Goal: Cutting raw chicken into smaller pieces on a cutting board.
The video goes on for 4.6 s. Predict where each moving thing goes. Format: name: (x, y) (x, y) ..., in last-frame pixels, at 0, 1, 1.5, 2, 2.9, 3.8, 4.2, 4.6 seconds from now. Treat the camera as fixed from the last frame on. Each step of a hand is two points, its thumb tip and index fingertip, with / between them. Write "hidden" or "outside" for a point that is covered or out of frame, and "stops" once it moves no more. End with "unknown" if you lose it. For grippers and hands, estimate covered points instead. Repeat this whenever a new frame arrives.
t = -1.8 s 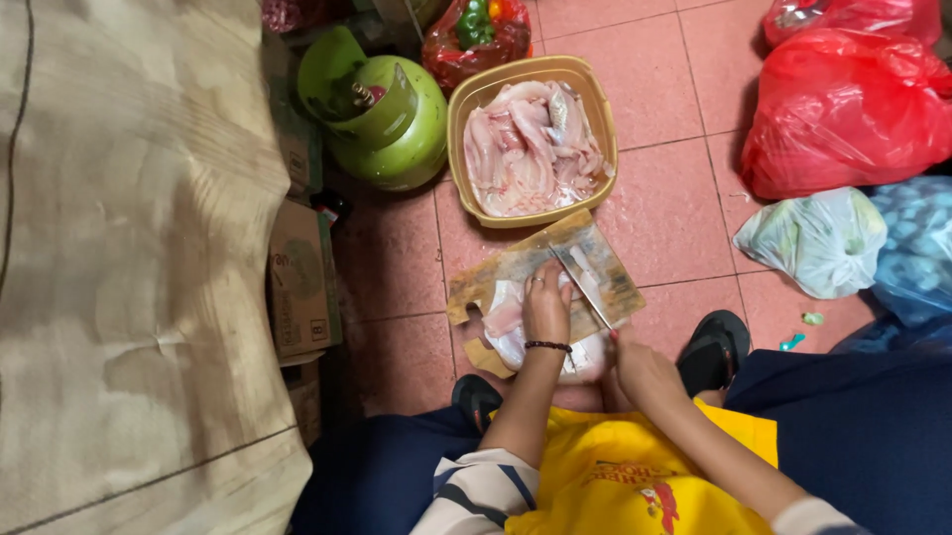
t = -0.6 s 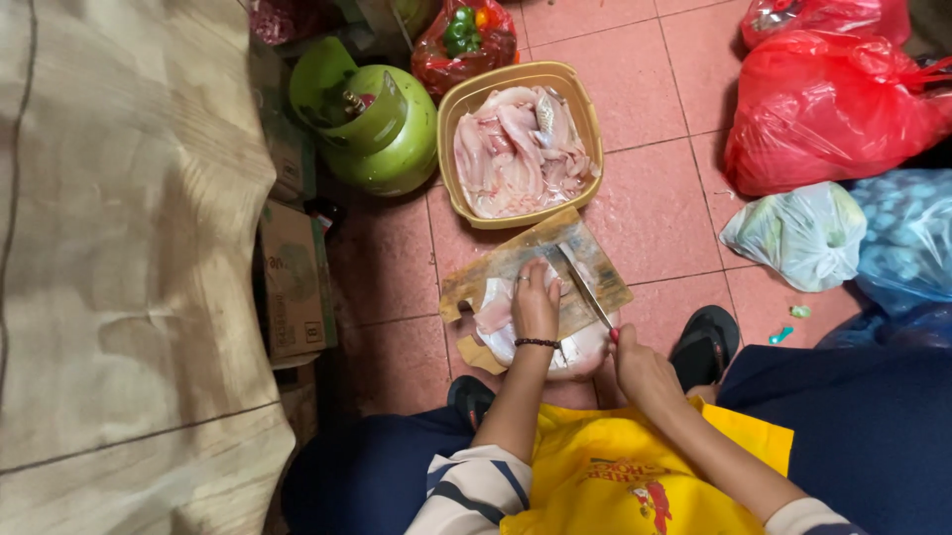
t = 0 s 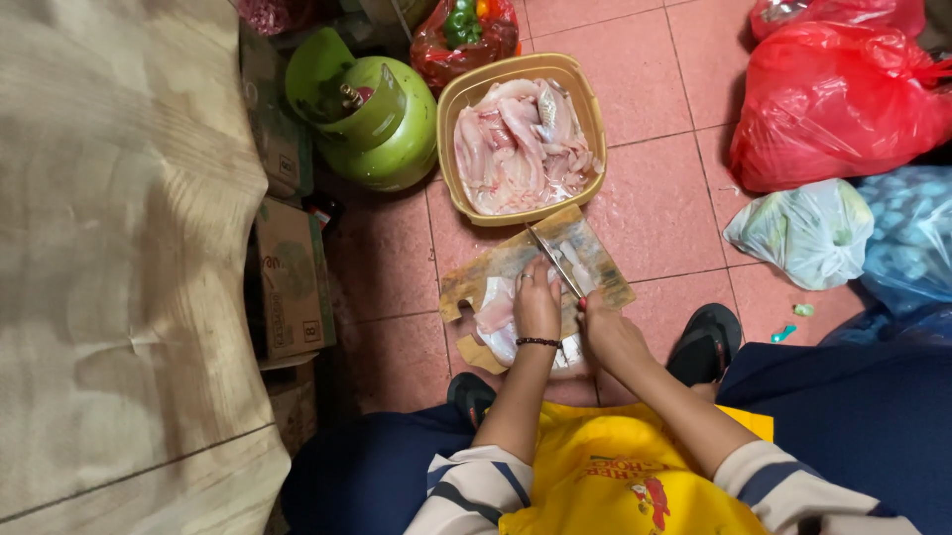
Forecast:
red-handled kitchen knife: (561, 272) (560, 281) (581, 296) (562, 276) (586, 290) (560, 275) (559, 273) (591, 296)
left hand: (558, 284)/(549, 263) (559, 288)/(549, 266) (561, 287)/(550, 266) (560, 288)/(550, 267) (559, 282)/(546, 267) (558, 286)/(547, 266) (559, 286)/(550, 267) (570, 296)/(559, 281)
right hand: (584, 309)/(591, 313) (586, 326)/(590, 321) (609, 348)/(620, 349) (581, 318)/(591, 316) (615, 342)/(624, 341) (585, 317)/(590, 319) (578, 319)/(587, 318) (608, 344)/(616, 342)

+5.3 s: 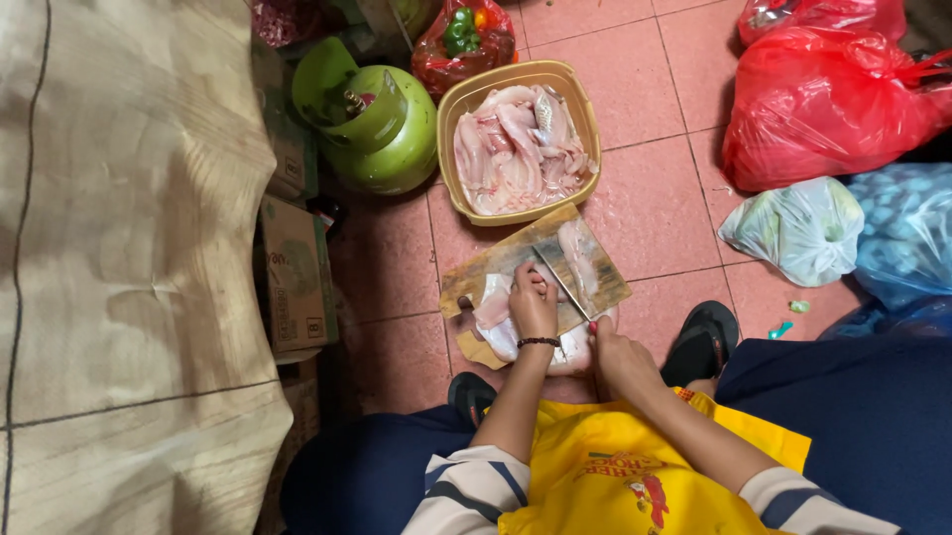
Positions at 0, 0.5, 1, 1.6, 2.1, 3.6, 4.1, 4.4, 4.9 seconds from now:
red-handled kitchen knife: (567, 291) (569, 297) (551, 278) (569, 295) (564, 291) (570, 296) (582, 322) (575, 288) (668, 293)
left hand: (555, 290)/(533, 264) (554, 287)/(542, 267) (550, 288)/(540, 266) (549, 283)/(541, 266) (551, 285)/(543, 269) (552, 286)/(545, 267) (544, 286)/(542, 269) (550, 288)/(543, 275) (621, 276)/(577, 227)
right hand: (592, 341)/(603, 338) (598, 348)/(607, 347) (574, 318)/(580, 322) (597, 348)/(608, 346) (595, 340)/(602, 340) (593, 346)/(604, 347) (607, 375)/(619, 368) (589, 340)/(598, 348) (695, 338)/(701, 339)

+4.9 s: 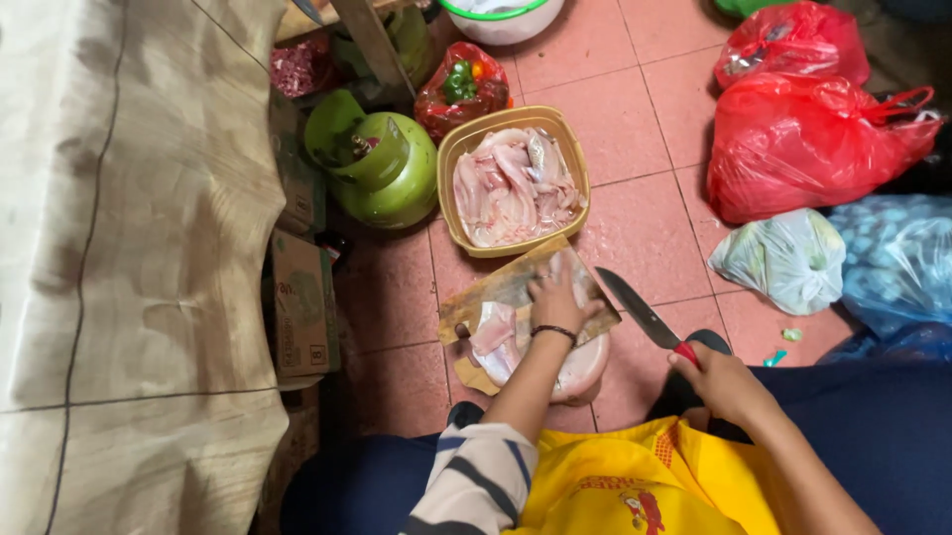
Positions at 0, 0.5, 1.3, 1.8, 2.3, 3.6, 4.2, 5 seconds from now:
red-handled kitchen knife: (647, 318) (653, 308) (599, 319) (602, 304) (576, 308) (563, 314) (566, 310) (561, 295)
raw chicken fillet with skin: (492, 330) (492, 330) (502, 327) (554, 297) stops
left hand: (604, 302)/(562, 256) (572, 280)/(568, 263) (516, 336)/(504, 317) (558, 310)/(546, 289) stops
right hand: (672, 360)/(680, 362) (679, 351)/(687, 355) (637, 361)/(646, 357) (628, 350)/(636, 349) (602, 363)/(607, 356) (590, 378)/(593, 363) (596, 359)/(596, 356) (592, 331)/(595, 335)

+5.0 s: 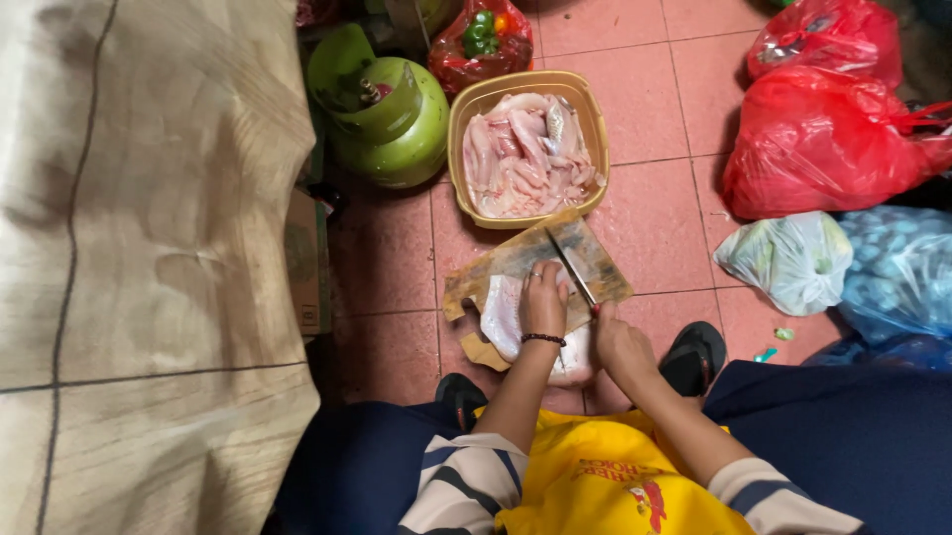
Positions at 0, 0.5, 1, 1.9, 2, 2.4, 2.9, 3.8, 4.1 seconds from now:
red-handled kitchen knife: (574, 275) (595, 306) (594, 298) (586, 301) (583, 298) (587, 312) (583, 296) (572, 288) (581, 296)
right hand: (604, 316)/(604, 319) (625, 365)/(634, 363) (620, 345)/(621, 354) (621, 356)/(620, 350) (614, 361)/(614, 349) (617, 375)/(623, 360) (609, 341)/(616, 348) (596, 337)/(600, 339) (607, 343)/(613, 348)

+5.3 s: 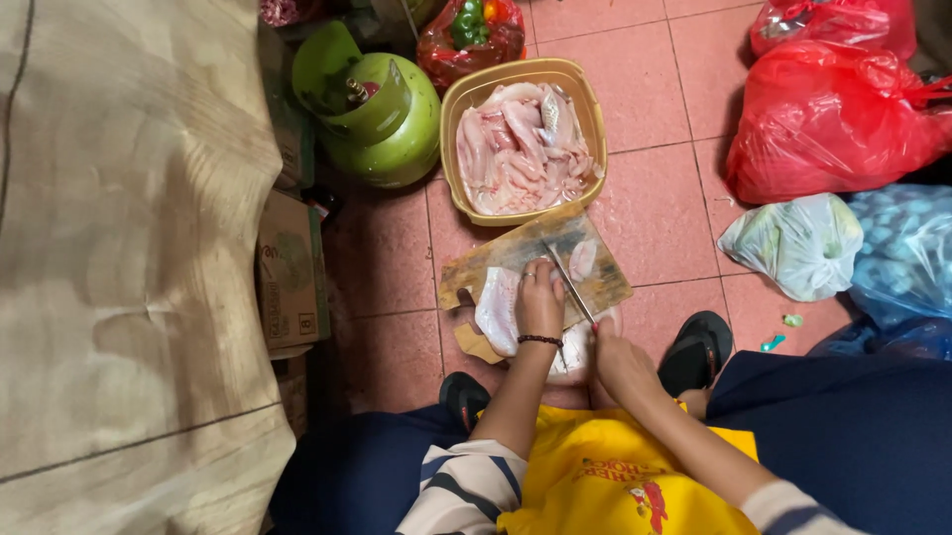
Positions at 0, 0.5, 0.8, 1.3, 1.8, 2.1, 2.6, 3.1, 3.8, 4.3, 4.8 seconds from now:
red-handled kitchen knife: (571, 287) (571, 288) (583, 310) (577, 293) (560, 289) (562, 287) (569, 297) (568, 294) (550, 271) (547, 270) (563, 295)
left hand: (560, 286)/(554, 269) (562, 286)/(555, 275) (557, 279)/(554, 271) (522, 257)/(500, 218) (511, 267)/(509, 243) (552, 285)/(539, 268) (551, 282)/(542, 265) (550, 284)/(541, 266) (547, 282)/(542, 269) stops
right hand: (600, 331)/(603, 337) (598, 336)/(601, 331) (609, 372)/(619, 366) (575, 367)/(594, 347) (578, 341)/(592, 334) (583, 344)/(589, 338) (596, 349)/(602, 344) (591, 342)/(600, 344) (570, 316)/(573, 317) (574, 317)/(574, 317) (590, 340)/(597, 347)

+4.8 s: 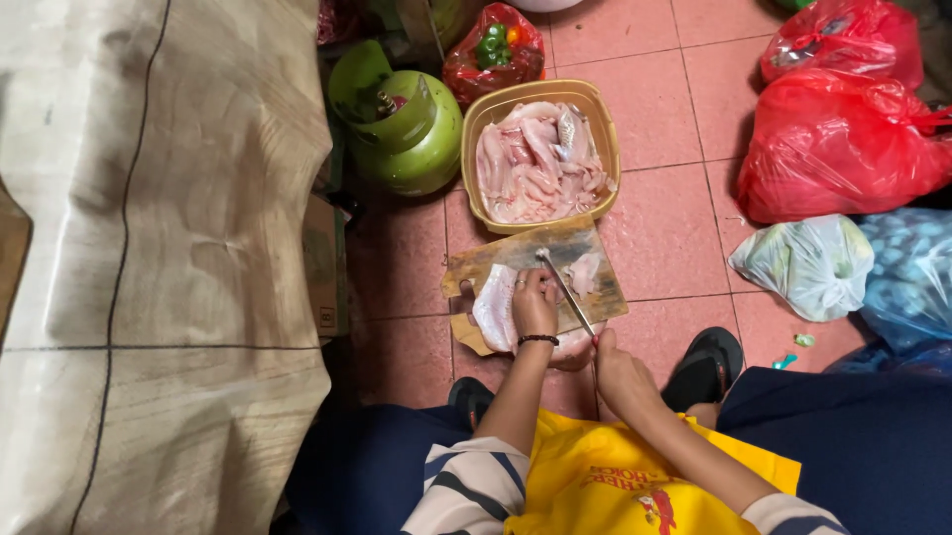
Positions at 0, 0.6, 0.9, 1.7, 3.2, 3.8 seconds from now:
red-handled kitchen knife: (573, 300) (564, 287) (563, 277) (567, 295) stops
right hand: (598, 344)/(605, 352) (587, 333)/(590, 334) (580, 327)/(591, 327) (585, 345)/(597, 345) (579, 336)/(589, 333) (578, 340)/(589, 338)

